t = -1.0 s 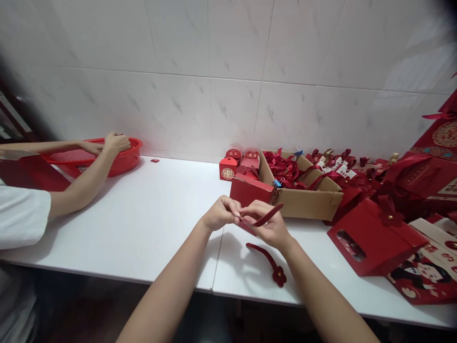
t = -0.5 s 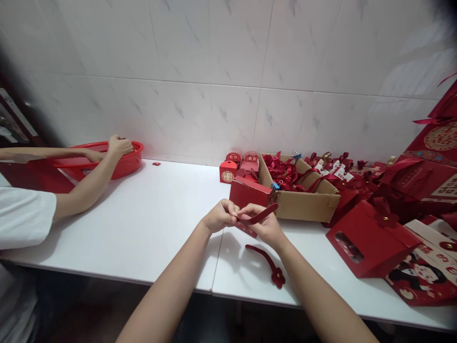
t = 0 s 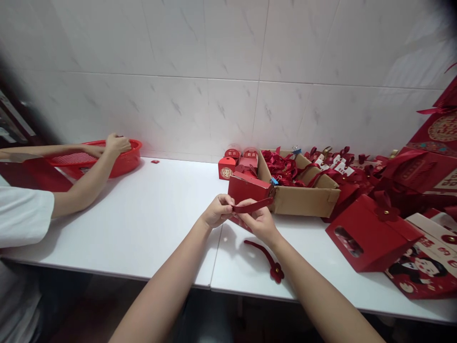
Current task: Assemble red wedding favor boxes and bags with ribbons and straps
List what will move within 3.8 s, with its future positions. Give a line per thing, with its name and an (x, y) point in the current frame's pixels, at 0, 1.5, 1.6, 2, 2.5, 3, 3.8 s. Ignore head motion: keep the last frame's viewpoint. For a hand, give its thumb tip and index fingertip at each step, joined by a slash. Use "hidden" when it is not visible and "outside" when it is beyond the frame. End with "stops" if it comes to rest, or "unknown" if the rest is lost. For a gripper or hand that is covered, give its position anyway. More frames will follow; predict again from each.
red gift box with window: (247, 193) (247, 191) (248, 191) (248, 193) (247, 200) (244, 205) (242, 213)
red handle strap: (253, 207) (252, 191) (252, 191) (253, 193) (270, 192) (273, 196) (267, 193)
left hand: (232, 209)/(231, 208) (240, 202)/(233, 202) (240, 205)/(231, 205) (240, 207)/(232, 208) (236, 180)/(228, 163) (238, 190)/(238, 180) (244, 196)/(238, 192)
right hand: (238, 211)/(236, 211) (238, 207)/(241, 203) (238, 210)/(240, 206) (238, 211)/(243, 212) (252, 201)/(253, 201) stops

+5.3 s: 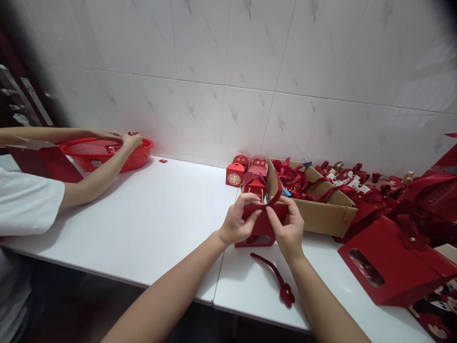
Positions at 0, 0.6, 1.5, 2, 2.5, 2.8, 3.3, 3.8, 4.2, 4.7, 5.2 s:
red gift box with window: (258, 226) (244, 254) (244, 242) (245, 240) (248, 230) (248, 230) (254, 221) stops
red handle strap: (276, 193) (264, 208) (269, 210) (269, 211) (268, 213) (269, 216) (273, 213) (272, 206) (270, 209) (270, 207) (269, 206)
left hand: (260, 213)/(259, 202) (252, 196)/(255, 190) (258, 219)/(261, 207) (257, 213)/(261, 208) (258, 218)/(259, 209) (256, 219)/(256, 215) (258, 227)/(263, 202) (256, 212)/(259, 191) (258, 212)/(258, 190) (258, 210)/(259, 190) (256, 209)/(256, 195)
right hand: (269, 209)/(275, 202) (260, 223)/(264, 220) (264, 222)/(267, 217) (265, 221)/(267, 218) (263, 224)/(268, 221) (263, 226)/(268, 222) (264, 220)/(270, 218) (264, 213)/(266, 204) (262, 213)/(261, 208) stops

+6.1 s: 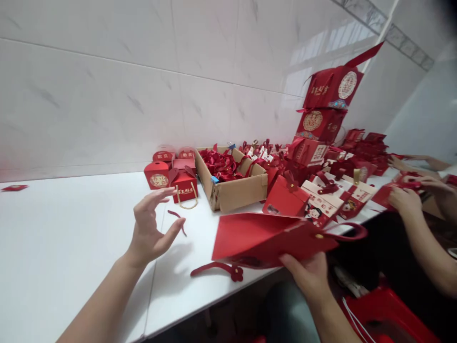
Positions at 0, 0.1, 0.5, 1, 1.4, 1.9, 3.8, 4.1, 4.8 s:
red gift box with window: (268, 241) (307, 254) (318, 236) (308, 224) (303, 225) (287, 219) (410, 197) (378, 210) (379, 201)
red handle strap: (348, 232) (402, 247) (338, 208) (324, 192) (318, 193) (301, 188) hidden hidden hidden
short dark red ribbon: (179, 219) (181, 220) (185, 219) (188, 220) (188, 222) (187, 221) (191, 222) stops
left hand: (182, 219)/(163, 194) (187, 218)/(174, 194) (193, 216)/(189, 198) (196, 219)/(191, 199) (198, 221)/(193, 199) stops
right hand: (280, 252)/(288, 240) (314, 263)/(323, 253) (330, 233)/(340, 222) (284, 237)/(330, 221) (278, 239)/(322, 223) (276, 240)/(304, 211) (409, 201)/(426, 191) (369, 217)/(402, 202) (352, 212)/(383, 201)

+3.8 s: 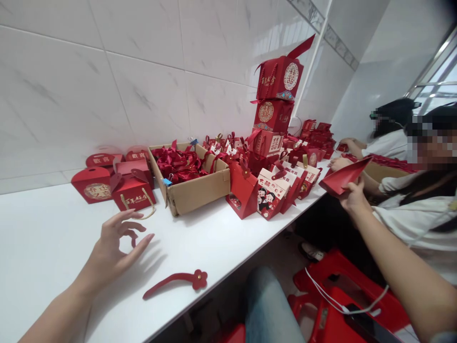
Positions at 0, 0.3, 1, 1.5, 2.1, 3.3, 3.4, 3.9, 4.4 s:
red gift box with window: (344, 178) (325, 192) (325, 184) (325, 179) (319, 181) hidden hidden hidden hidden
short dark red ribbon: (134, 241) (134, 241) (135, 240) (134, 241) (134, 241) (124, 245) (124, 245) (125, 230) (150, 223)
left hand: (149, 236)/(134, 211) (149, 236)/(135, 211) (150, 237)/(137, 211) (150, 235)/(139, 211) (149, 235)/(138, 210) (109, 238)/(115, 229) (111, 239)/(118, 231) (117, 237)/(122, 239) (141, 236)/(141, 243)
right hand: (344, 182)/(354, 172) (318, 199)/(340, 182) (307, 196)/(328, 184) (300, 192)/(323, 184) (306, 188)/(321, 186) unknown

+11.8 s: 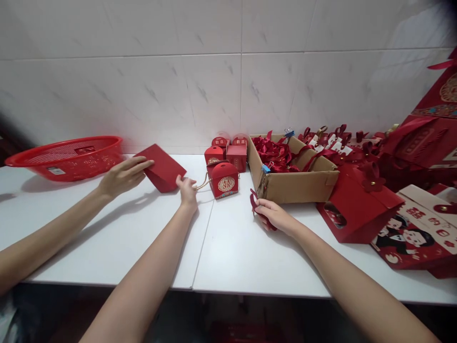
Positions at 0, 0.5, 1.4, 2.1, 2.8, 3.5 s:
red strap with flower end: (263, 215) (261, 215) (268, 216) (271, 217) (283, 228) (282, 236)
small red box with gold rope handle: hidden (229, 185) (238, 188) (244, 197) (253, 216) (253, 218)
right hand: (255, 209)/(258, 213) (253, 202)/(258, 211) (258, 198)/(261, 213) (259, 197)/(259, 210) (258, 203)/(260, 194) (260, 203)/(265, 202)

